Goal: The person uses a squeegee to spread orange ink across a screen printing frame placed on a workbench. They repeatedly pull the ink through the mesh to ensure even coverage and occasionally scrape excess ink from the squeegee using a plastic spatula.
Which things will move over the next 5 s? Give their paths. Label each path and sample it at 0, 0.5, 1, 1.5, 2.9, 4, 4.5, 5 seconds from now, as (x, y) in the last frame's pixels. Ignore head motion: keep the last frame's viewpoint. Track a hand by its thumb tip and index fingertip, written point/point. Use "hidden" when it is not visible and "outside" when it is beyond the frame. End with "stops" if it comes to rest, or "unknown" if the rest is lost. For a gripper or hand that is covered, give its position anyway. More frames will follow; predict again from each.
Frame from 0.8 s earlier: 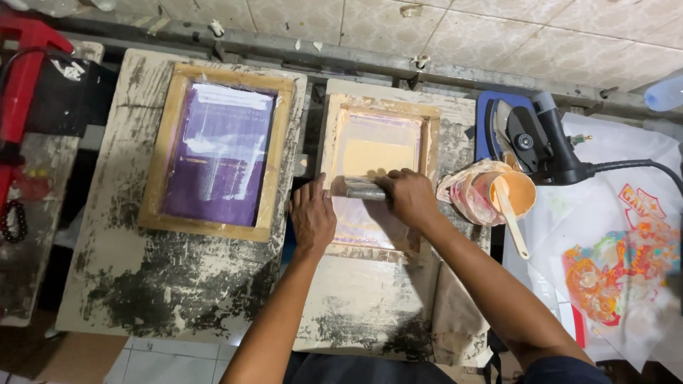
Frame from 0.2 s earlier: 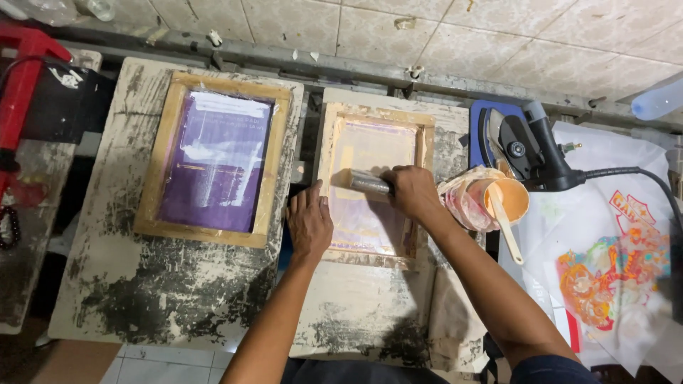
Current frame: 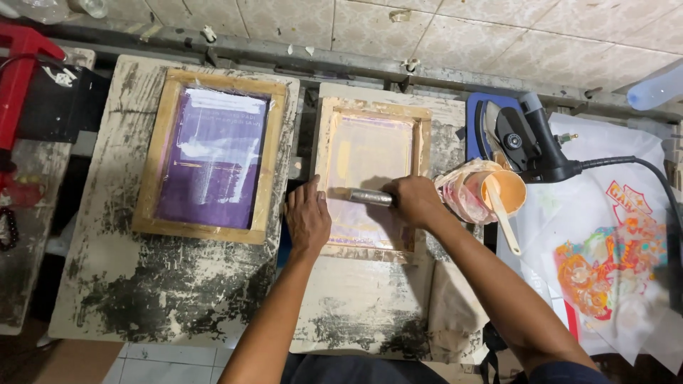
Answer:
metal-handled squeegee: (368, 196) (364, 184) (359, 135) (361, 200) (367, 190) (353, 158) (362, 174) (366, 164)
right hand: (396, 210)/(395, 202) (372, 192)/(369, 183) (379, 147)/(377, 139) (386, 205)/(381, 200) (390, 205)/(390, 198) (376, 170)/(375, 164) (387, 188)/(388, 184) (388, 175)/(386, 169)

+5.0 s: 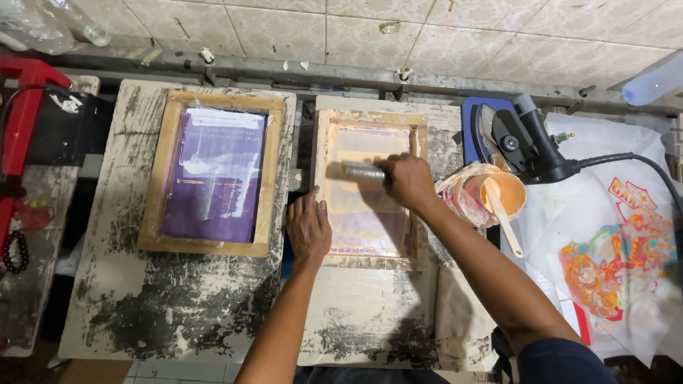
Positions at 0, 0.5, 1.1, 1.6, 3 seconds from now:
metal-handled squeegee: (365, 172) (365, 208) (360, 198) (351, 159) (371, 154)
right hand: (387, 182)/(384, 176) (388, 219)/(387, 214) (381, 203)/(379, 197) (372, 166)/(374, 164) (390, 159)/(390, 158)

